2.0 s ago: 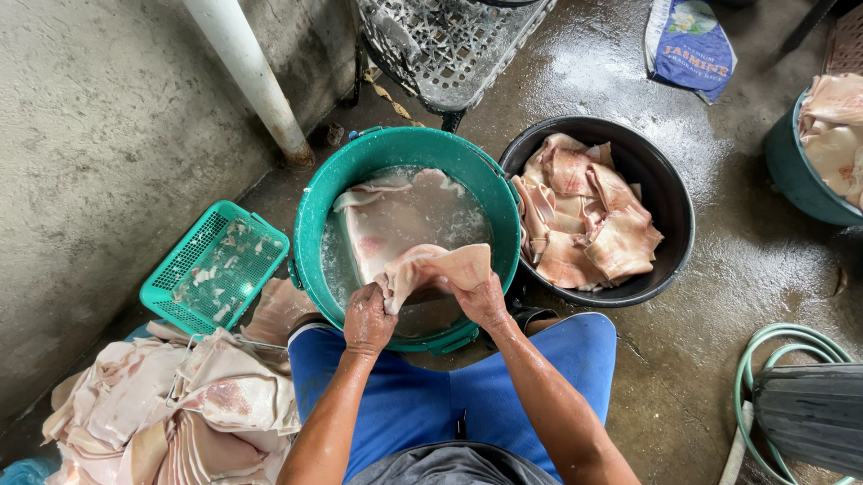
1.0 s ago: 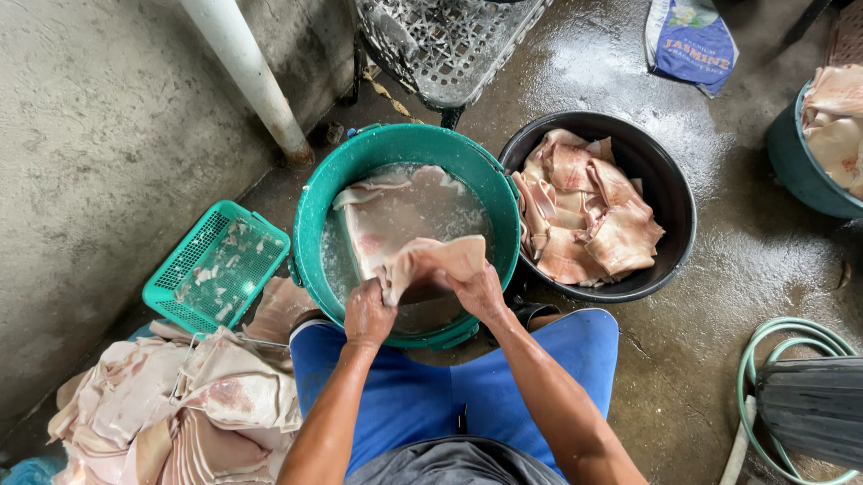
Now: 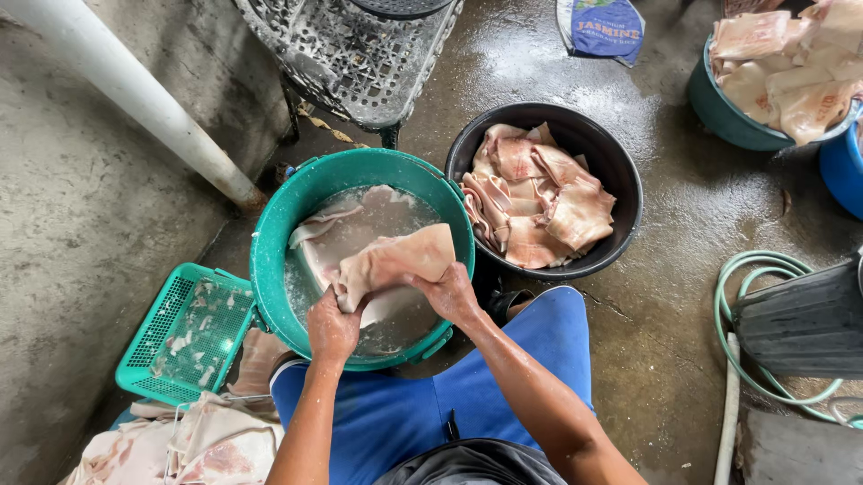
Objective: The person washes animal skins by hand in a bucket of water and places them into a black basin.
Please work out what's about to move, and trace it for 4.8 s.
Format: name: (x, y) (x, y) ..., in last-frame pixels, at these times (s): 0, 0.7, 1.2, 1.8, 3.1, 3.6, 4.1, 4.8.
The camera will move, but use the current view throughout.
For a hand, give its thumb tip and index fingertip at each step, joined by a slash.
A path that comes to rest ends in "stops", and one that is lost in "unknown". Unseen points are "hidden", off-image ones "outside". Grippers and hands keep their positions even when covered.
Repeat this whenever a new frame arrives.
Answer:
folded pale pink animal skin: (394, 264) (459, 250) (575, 198) (582, 173) (579, 190) stops
flat animal skin with red patch: (348, 233) (348, 233) (348, 233) (348, 233) (348, 233) (348, 233) (361, 281) (358, 293)
left hand: (368, 296)/(352, 289) (442, 228)/(431, 217) (564, 163)/(556, 149) (578, 159)/(563, 126) (540, 163)/(534, 144) (356, 331)/(334, 321) (351, 331)/(348, 323) (381, 320)/(331, 323)
right hand: (408, 279)/(404, 261) (479, 252)/(485, 232) (595, 182)/(601, 172) (617, 175)/(639, 172) (581, 267)/(582, 271) (415, 279)/(411, 270) (372, 336)/(362, 319) (399, 289)/(396, 281)

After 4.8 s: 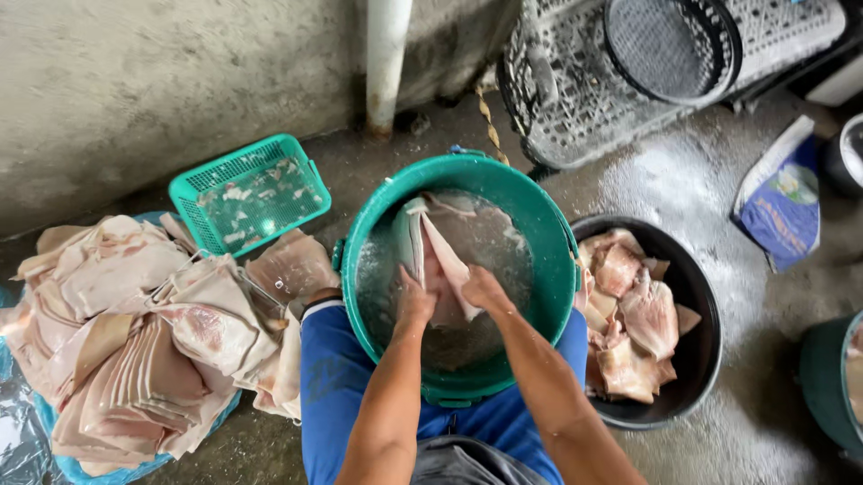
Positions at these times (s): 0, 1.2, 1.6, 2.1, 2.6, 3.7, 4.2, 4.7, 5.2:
flat animal skin with red patch: (437, 259) (441, 270) (451, 286) (438, 280) (438, 268) (432, 244) (433, 241) (458, 249) (473, 265)
left hand: (437, 294)/(397, 264) (418, 278)/(409, 278) (418, 283)/(414, 285) (417, 272)/(412, 271) (417, 280)/(409, 286) (398, 290)/(403, 292) (448, 299)/(426, 294) (468, 297)/(436, 286) (399, 265)/(429, 262)
right hand: (467, 280)/(468, 271) (440, 266)/(451, 241) (423, 281)/(428, 258) (430, 296)/(432, 276) (470, 278)/(483, 273) (432, 307)/(442, 283) (455, 294)/(451, 280) (508, 290)/(502, 277) (538, 260)/(523, 247)

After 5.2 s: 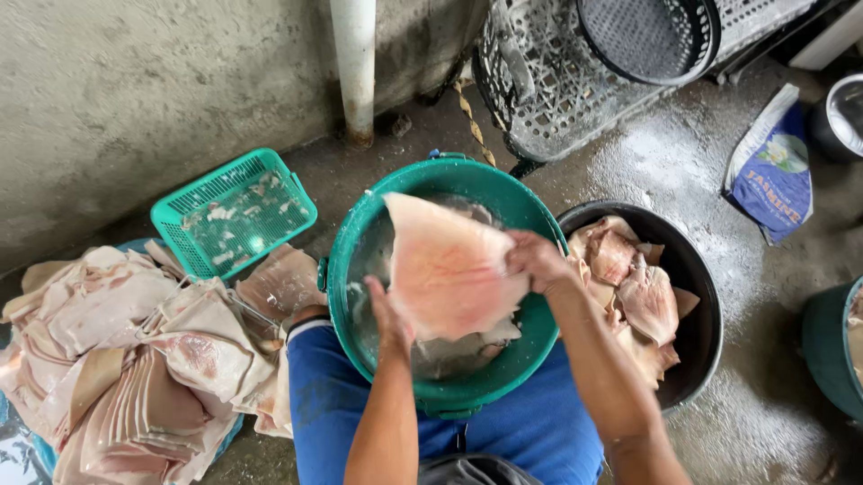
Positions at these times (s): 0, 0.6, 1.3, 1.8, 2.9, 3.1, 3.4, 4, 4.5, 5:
flat animal skin with red patch: (449, 269) (423, 272) (426, 264) (435, 254) (404, 251) (404, 251) (404, 251) (413, 256) (426, 249) (438, 243)
flat pale animal skin: (472, 339) (472, 339) (472, 339) (472, 339) (457, 308) (454, 309) (456, 292) (470, 276) (482, 260) (469, 252)
left hand: (373, 278)/(406, 270) (391, 305)/(380, 304) (390, 295)/(390, 295) (410, 265)/(411, 270) (426, 304)/(420, 302) (427, 295)/(425, 296) (431, 300)/(425, 297) (444, 317)/(435, 278) (433, 295)/(436, 286) (430, 268)/(430, 256)
right hand: (512, 259)/(496, 247) (424, 278)/(426, 260) (411, 288)/(410, 274) (463, 245)/(466, 236) (469, 286)/(468, 289) (470, 288)/(464, 292) (469, 289)/(464, 287) (489, 274)/(487, 261) (470, 285)/(461, 277) (474, 254)/(453, 247)

